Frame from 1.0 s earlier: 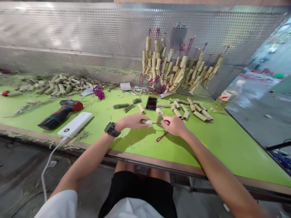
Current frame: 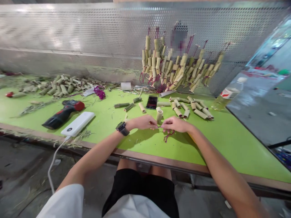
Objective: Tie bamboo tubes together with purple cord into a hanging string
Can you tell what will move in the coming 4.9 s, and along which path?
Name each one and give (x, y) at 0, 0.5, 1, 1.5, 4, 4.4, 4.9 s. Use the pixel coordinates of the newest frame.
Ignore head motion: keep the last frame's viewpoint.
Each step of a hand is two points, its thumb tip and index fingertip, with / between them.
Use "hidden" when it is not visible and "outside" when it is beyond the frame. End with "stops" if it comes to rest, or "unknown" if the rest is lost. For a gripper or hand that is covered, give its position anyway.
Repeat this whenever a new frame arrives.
purple cord: (168, 134) (160, 134) (157, 133) (151, 137) (145, 133) (149, 132) (164, 124)
right hand: (160, 128)/(162, 131) (161, 124)/(164, 128) (178, 105)/(178, 107) (153, 128)/(160, 133) (151, 136)/(155, 137) (158, 131)/(163, 132) (166, 122)/(172, 121)

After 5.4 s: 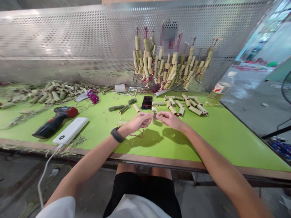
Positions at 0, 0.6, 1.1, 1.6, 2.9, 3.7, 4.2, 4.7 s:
purple cord: (141, 132) (139, 126) (139, 126) (139, 125) (140, 127) (140, 131) stops
pale green bamboo tube: (154, 116) (150, 114) (147, 116) hidden (160, 116) (157, 121) stops
left hand: (156, 114)/(146, 121) (147, 111)/(142, 117) unknown
right hand: (154, 117)/(157, 121) (152, 116)/(158, 108) (145, 122)/(144, 116) (152, 118)/(153, 115) (155, 119)/(153, 114) (153, 126)/(153, 120) (155, 126)/(153, 118) (153, 122)/(154, 120)

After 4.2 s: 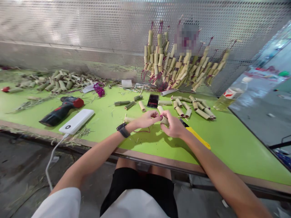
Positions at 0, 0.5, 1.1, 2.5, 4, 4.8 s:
purple cord: (146, 130) (145, 130) (148, 129) (146, 130) (152, 120) (151, 117)
pale green bamboo tube: (164, 121) (164, 119) (166, 119) (166, 120) (164, 114) (164, 111)
left hand: (165, 118)/(157, 120) (164, 117)/(158, 122) (163, 119)/(161, 119) (164, 118)/(163, 123) (161, 110)/(160, 116) (159, 108)/(157, 112)
right hand: (161, 125)/(159, 118) (160, 122)/(161, 119) (160, 122)/(162, 113) (161, 121)/(165, 117) (161, 115)/(166, 114) (161, 114)/(159, 113)

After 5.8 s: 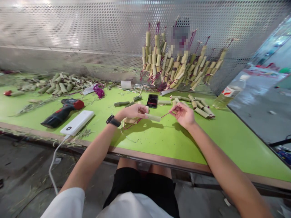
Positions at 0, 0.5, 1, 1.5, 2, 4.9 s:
purple cord: (166, 114) (167, 120) (142, 121) (145, 123) (143, 122) (163, 112)
pale green bamboo tube: (153, 117) (153, 121) (155, 123) (155, 123) (156, 123) (146, 119)
pale bamboo tube: (146, 111) (146, 111) (146, 111) (146, 111) (146, 111) (153, 100)
left hand: (149, 118)/(148, 115) (149, 120)/(145, 118) (137, 121)/(137, 120) (143, 123)/(142, 124) (138, 127)/(133, 130) (158, 103)/(158, 101)
right hand: (177, 103)/(177, 107) (167, 109)/(170, 112) (155, 125)/(155, 122) (156, 125)/(156, 123) (156, 125)/(156, 123) (170, 106)/(169, 114)

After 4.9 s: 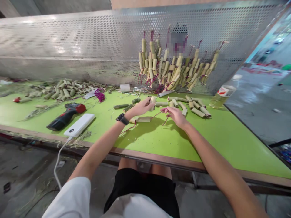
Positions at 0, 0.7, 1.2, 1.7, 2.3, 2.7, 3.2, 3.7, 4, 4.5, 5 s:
purple cord: (159, 113) (161, 118) (159, 117) (158, 119) (157, 116) (156, 115) (156, 116) (152, 118) (150, 119) stops
pale bamboo tube: (150, 102) (161, 111) (169, 112) (167, 113) (168, 113) (165, 117) (164, 118) (163, 116) (162, 109) (163, 111) (163, 112)
left hand: (155, 104)/(155, 103) (163, 115)/(161, 115) (157, 112)/(158, 112) (159, 112)/(157, 115) (159, 115)/(159, 117) (159, 114)/(161, 115) (160, 116)/(160, 117) (161, 116)/(158, 121) (158, 108)/(155, 113) (159, 110)/(157, 115) (160, 111)/(156, 115)
right hand: (166, 107)/(165, 115) (161, 109)/(160, 109) (159, 113)/(161, 113) (157, 114)/(161, 117) (159, 114)/(163, 117) (160, 118)/(161, 120) (161, 121)/(160, 117) (157, 119)/(163, 113) (160, 111)/(167, 110) (160, 112)/(160, 115) (160, 112)/(160, 114)

